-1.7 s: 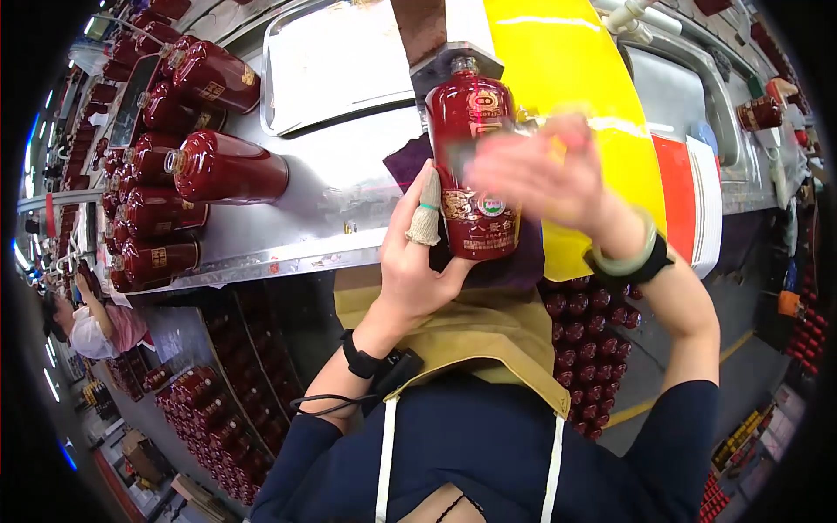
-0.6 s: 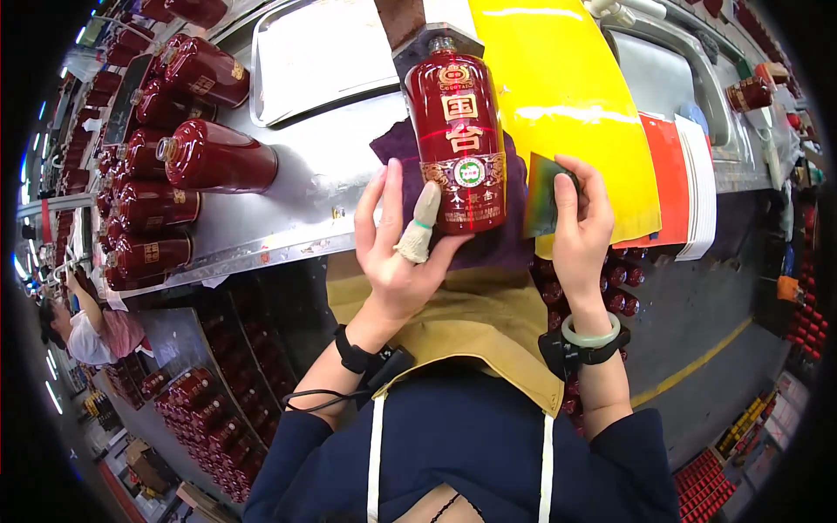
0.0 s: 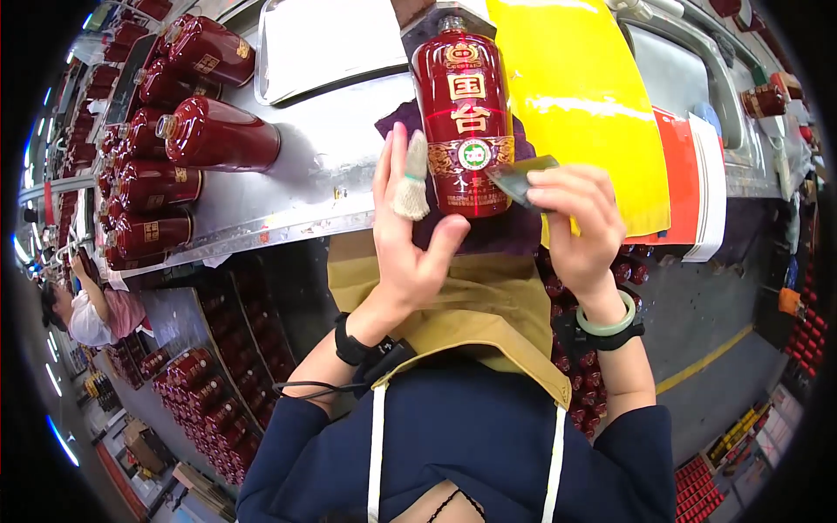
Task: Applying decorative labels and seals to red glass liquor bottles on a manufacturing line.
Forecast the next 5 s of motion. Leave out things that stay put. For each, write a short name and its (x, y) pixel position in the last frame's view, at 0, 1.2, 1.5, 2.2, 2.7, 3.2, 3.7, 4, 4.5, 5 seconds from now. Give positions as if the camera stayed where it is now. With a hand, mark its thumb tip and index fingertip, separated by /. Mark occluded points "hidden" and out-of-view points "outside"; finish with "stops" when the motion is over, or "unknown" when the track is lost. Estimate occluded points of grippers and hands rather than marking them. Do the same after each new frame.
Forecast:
dark green scraper card: (523, 179) (429, 208) (464, 241) (508, 125) (573, 110) (589, 117) (514, 122) (497, 148) (562, 119) (484, 207)
left hand: (471, 216)/(421, 137) (345, 269)/(376, 124) (481, 207)/(421, 126) (470, 205)/(417, 124) (479, 203)/(474, 140) (486, 198)/(484, 145) (487, 215)/(428, 126) (474, 208)/(428, 124) (469, 197)/(496, 150) (469, 209)/(428, 134)
right hand: (543, 197)/(536, 187) (459, 194)/(438, 182) (509, 212)/(478, 216) (531, 145)/(526, 119) (572, 124)/(577, 104) (589, 127)/(607, 106) (525, 131)/(519, 112) (530, 178)/(517, 151) (562, 121)/(574, 106) (510, 213)/(494, 216)

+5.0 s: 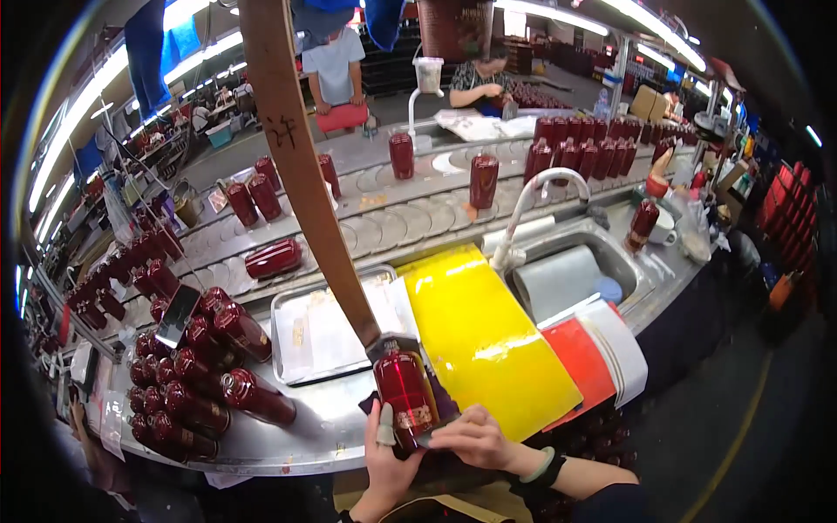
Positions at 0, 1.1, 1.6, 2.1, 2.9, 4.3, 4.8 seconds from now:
dark green scraper card: (428, 439) (403, 420) (402, 338) (423, 436) (424, 445) (453, 404) (474, 400)
left hand: (426, 445)/(389, 405) (435, 442)/(381, 399) (439, 442)/(366, 397) (432, 439)/(378, 400) (424, 439)/(389, 401) (415, 448)/(409, 436) (425, 435)/(437, 423)
right hand: (446, 439)/(433, 442) (422, 418)/(411, 409) (408, 344)/(401, 335) (446, 447)/(425, 442) (444, 457)/(420, 453) (451, 401)/(457, 389) (478, 394)/(481, 382)

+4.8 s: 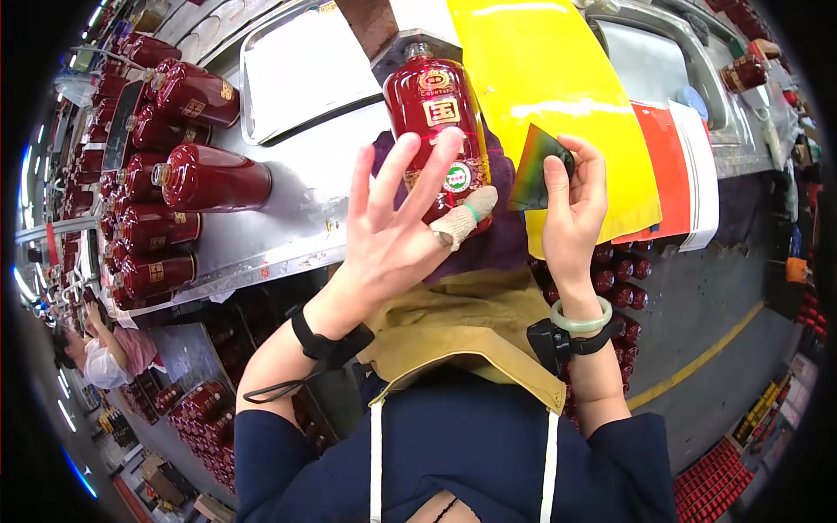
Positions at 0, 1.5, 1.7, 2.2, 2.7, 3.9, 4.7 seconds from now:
dark green scraper card: (540, 170) (490, 50) (476, 98) (440, 221) (454, 257) (561, 128) hidden
left hand: (460, 214)/(481, 197) (456, 233)/(481, 188) (455, 227)/(367, 157) (450, 227)/(403, 160) (459, 234)/(395, 153) (448, 229)/(402, 155) (444, 216)/(391, 155)
right hand: (549, 162)/(555, 145) (512, 72)/(499, 50) (430, 206)/(390, 202) (483, 205)/(458, 203) (483, 266)/(458, 272) (575, 127)/(576, 112) (686, 156)/(692, 172)

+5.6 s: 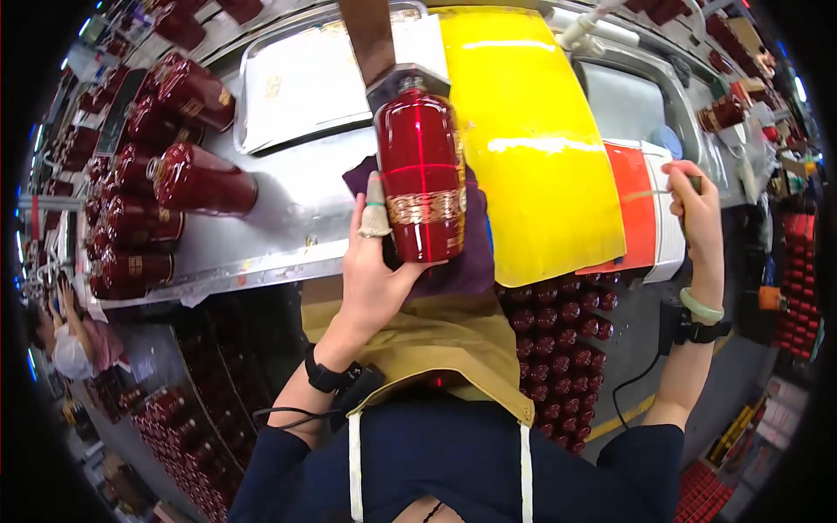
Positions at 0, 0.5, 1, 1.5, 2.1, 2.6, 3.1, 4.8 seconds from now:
dark green scraper card: (693, 187) (664, 200) (622, 216) (566, 238) (509, 256) stops
thin gold decal strip: (643, 195) (628, 147) (632, 152) (519, 221) (451, 254) stops
left hand: (430, 251)/(376, 173) (428, 258)/(379, 184) (430, 253)/(388, 182) (421, 258)/(380, 187) (423, 253)/(381, 195) (418, 251)/(380, 194) (422, 251)/(380, 195) (425, 258)/(418, 252)
right hand: (671, 169)/(663, 169) (620, 96)/(626, 99) (615, 97)/(619, 102) (527, 228)/(534, 225) (465, 253)/(474, 251) (461, 248)/(472, 250) stops

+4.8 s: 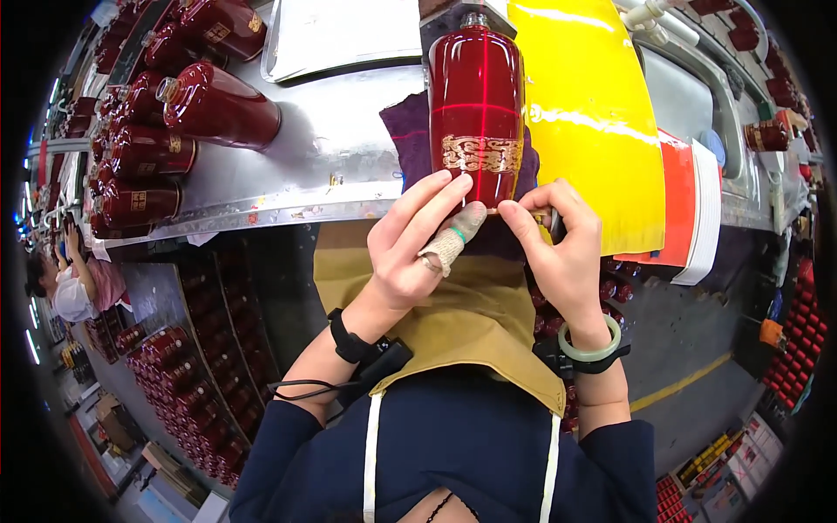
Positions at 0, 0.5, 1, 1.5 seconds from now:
dark green scraper card: (555, 225) (567, 229) (573, 225) (579, 222)
left hand: (465, 214)/(460, 206) (448, 203)/(445, 197) (470, 215)/(474, 215) (456, 207)/(464, 203)
right hand: (502, 208)/(523, 213) (522, 215)/(539, 219) (528, 214)/(543, 219) (535, 212)/(552, 219)

